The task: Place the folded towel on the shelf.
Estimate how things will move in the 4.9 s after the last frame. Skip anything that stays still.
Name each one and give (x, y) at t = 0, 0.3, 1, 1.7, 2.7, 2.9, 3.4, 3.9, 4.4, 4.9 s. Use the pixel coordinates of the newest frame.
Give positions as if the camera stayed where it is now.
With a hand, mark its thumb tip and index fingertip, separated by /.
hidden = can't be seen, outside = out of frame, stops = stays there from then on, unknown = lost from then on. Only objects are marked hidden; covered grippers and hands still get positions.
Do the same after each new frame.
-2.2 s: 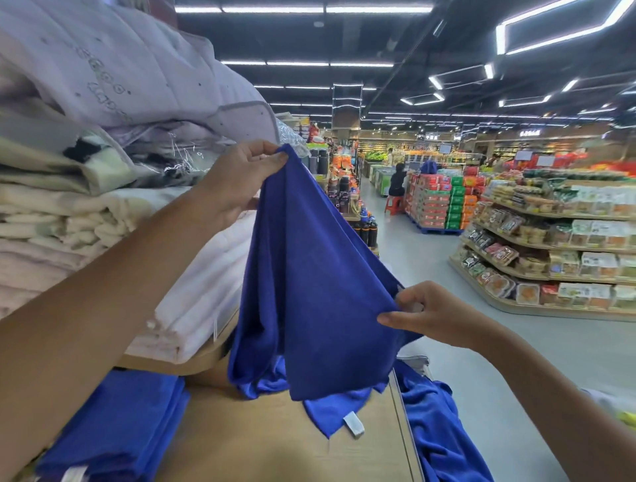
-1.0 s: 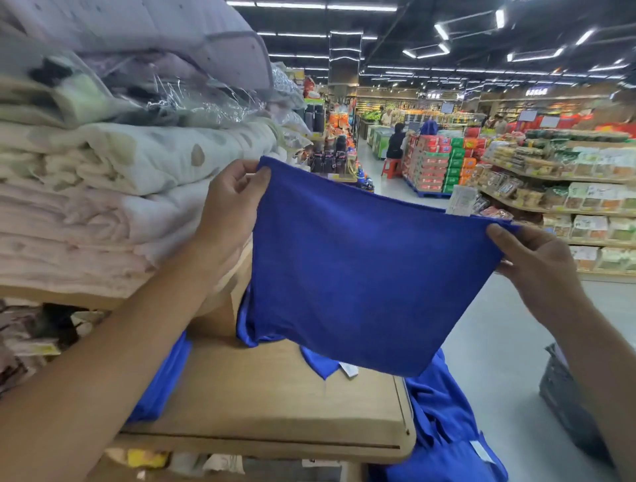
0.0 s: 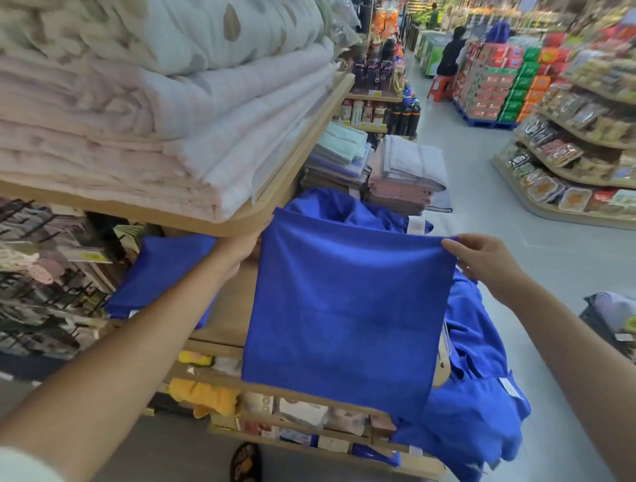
blue towel with white tag: (348, 308) (348, 282) (337, 318) (334, 318) (341, 317) (339, 315) (339, 316) (327, 303) (295, 302) (296, 311)
left hand: (269, 215)/(273, 215) (270, 204)/(275, 202) (247, 294)/(255, 288) (283, 314)/(299, 307) (323, 302)/(319, 275) (341, 329)/(330, 294) (353, 360)/(329, 297) (351, 359)/(329, 299) (305, 332)/(302, 285) (255, 296)/(261, 285)
right hand: (444, 243)/(442, 250) (437, 211)/(438, 217) (426, 335)/(423, 323) (358, 319)/(359, 306) (391, 319)/(421, 303) (412, 332)/(431, 314) (389, 307)/(414, 313) (358, 264)/(365, 254) (314, 258)/(317, 252) (263, 287)/(275, 286)

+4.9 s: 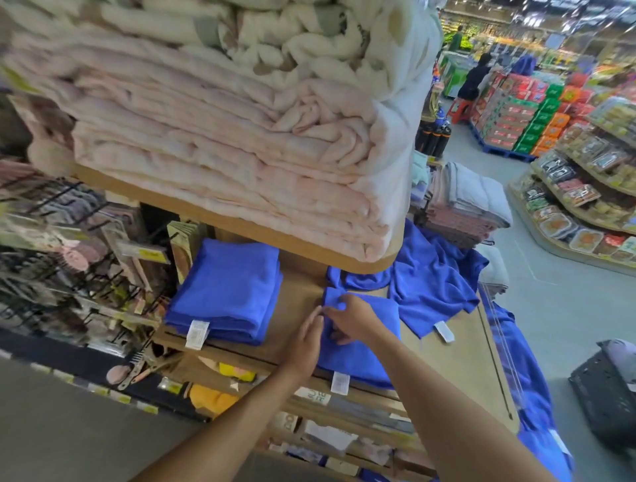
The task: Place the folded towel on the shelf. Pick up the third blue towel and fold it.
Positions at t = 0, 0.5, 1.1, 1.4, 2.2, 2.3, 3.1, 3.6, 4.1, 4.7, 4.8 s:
blue towel with white tag: (363, 340) (366, 336) (363, 334) (343, 328) (223, 274) (224, 273) (253, 278) stops
blue towel with white tag: (429, 286) (429, 286) (429, 286) (429, 286) (429, 286) (429, 286) (418, 313) (412, 356) (420, 351) (428, 342) (430, 339)
left hand: (319, 318)/(324, 306) (343, 333)/(332, 302) (341, 310)/(327, 291) (316, 301)/(317, 294) (206, 267)/(194, 230) (210, 266)/(198, 228) (397, 307)/(401, 317) (409, 326)/(411, 330) unknown
right hand: (325, 309)/(335, 308) (383, 330)/(403, 338) (374, 331)/(374, 315) (363, 314)/(360, 299) (264, 280)/(261, 268) (266, 274)/(267, 265) (411, 359)/(416, 364) (432, 283)/(431, 290) (413, 295)/(413, 316) (474, 261)/(481, 274) (494, 255)/(496, 266)

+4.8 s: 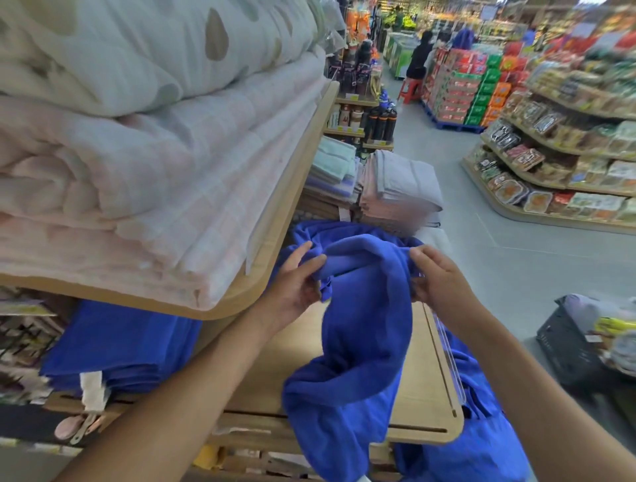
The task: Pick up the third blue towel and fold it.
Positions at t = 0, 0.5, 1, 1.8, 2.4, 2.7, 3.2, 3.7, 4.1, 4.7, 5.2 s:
blue towel with white tag: (355, 353) (353, 348) (357, 330) (381, 261) (491, 126) (560, 102) (440, 293) (359, 361) (366, 357) (366, 384) (375, 422)
left hand: (327, 258)/(322, 246) (329, 205)/(331, 181) (321, 220)/(348, 243) (382, 152)/(391, 168) (382, 248)/(386, 246) (463, 274)/(447, 249) (318, 313)/(332, 305) (306, 377)/(302, 378) (307, 380)/(324, 378) (316, 318)/(325, 326) (344, 304)/(355, 317)
right hand: (408, 252)/(409, 265) (372, 251)/(367, 270) (401, 214)/(404, 224) (467, 64)/(463, 66) outside unknown

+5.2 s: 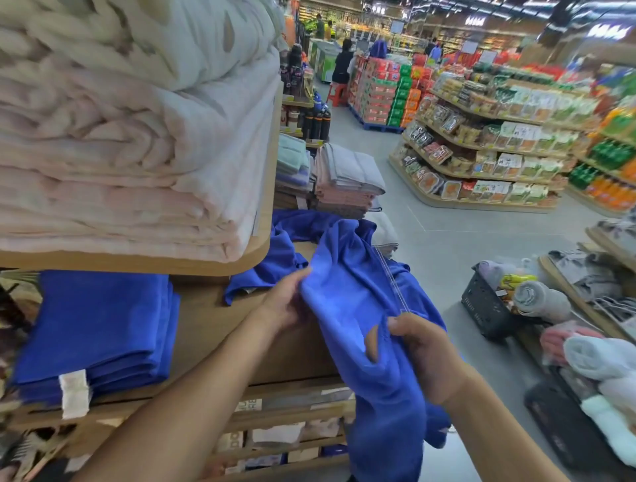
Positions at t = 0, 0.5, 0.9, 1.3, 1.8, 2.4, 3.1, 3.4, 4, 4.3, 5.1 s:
blue towel with white tag: (368, 343) (348, 358) (314, 347) (322, 357) (318, 351) (343, 351) (410, 350) (446, 345) (478, 329) (488, 329) (442, 306)
left hand: (320, 273)/(331, 282) (289, 306)/(294, 296) (292, 301)/(305, 301) (373, 338)/(368, 334) (354, 302)/(354, 305) (323, 270)/(332, 270) (362, 223)/(373, 237) (416, 209)/(409, 227) (468, 151)/(439, 195) (489, 121)/(453, 164) outside/(399, 21)
right hand: (379, 331)/(382, 355) (376, 314)/(390, 326) (335, 336)/(347, 351) (328, 364)/(327, 369) (336, 357)/(325, 359) (351, 287)/(353, 290) (419, 278)/(415, 281) (435, 221)/(448, 222) (481, 206)/(492, 205) (516, 197)/(516, 182) (482, 286)/(494, 257)

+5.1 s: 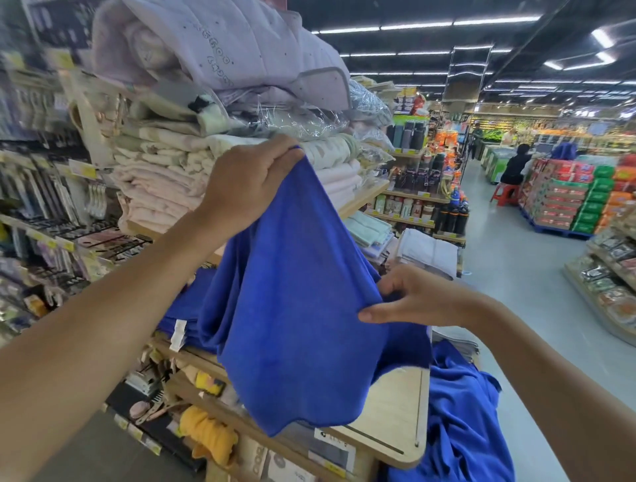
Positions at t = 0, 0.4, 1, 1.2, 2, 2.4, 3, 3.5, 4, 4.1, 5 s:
blue towel with white tag: (303, 303) (301, 308) (298, 349) (294, 353) (283, 398) (322, 376) (320, 375) (311, 377) (311, 377) (317, 375) (322, 378)
left hand: (297, 147)/(291, 157) (251, 161)/(251, 176) (213, 255)/(213, 277) (212, 263)/(217, 283) (241, 296)/(236, 313) (283, 287)/(286, 289) (227, 425)/(224, 441) (228, 413)/(233, 424) (212, 418)/(198, 418) (209, 410)/(209, 412) (292, 356)/(297, 331)
right hand: (358, 313)/(401, 307) (392, 320)/(432, 323) (397, 317)/(401, 324) (393, 309)/(402, 330) (395, 358)/(391, 362) (402, 322)/(402, 326) (331, 389)/(348, 373) (330, 388)/(346, 373) (331, 389)/(346, 374) (331, 389)/(346, 374) (354, 362)/(361, 352)

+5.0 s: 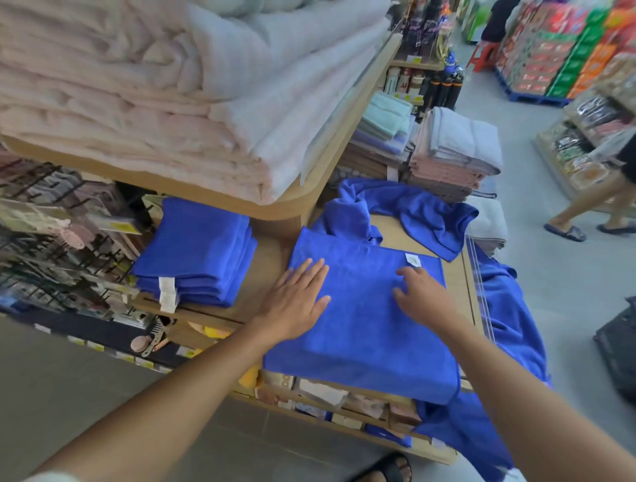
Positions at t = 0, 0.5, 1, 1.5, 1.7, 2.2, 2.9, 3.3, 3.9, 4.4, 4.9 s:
blue towel with white tag: (363, 313) (361, 315) (371, 295) (376, 289) (374, 315) (371, 314) (373, 314) (368, 315) (372, 313) (354, 301) (318, 307)
left hand: (325, 296)/(323, 264) (315, 235)/(319, 231) (323, 193)/(328, 205) (310, 220)/(310, 223) (293, 272)/(298, 265) (327, 294)/(334, 283) (336, 296)/(322, 266) (384, 342)/(366, 294) (389, 372)/(363, 296) (389, 372)/(364, 296) (290, 302)/(294, 282)
right hand: (398, 289)/(400, 275) (433, 263)/(428, 254) (455, 223)/(454, 224) (482, 257)/(485, 254) (478, 322)/(484, 321) (397, 310)/(392, 297) (419, 319)/(445, 295) (426, 324)/(465, 299) (433, 302)/(448, 312) (384, 252)/(396, 263) (312, 254)/(323, 259)

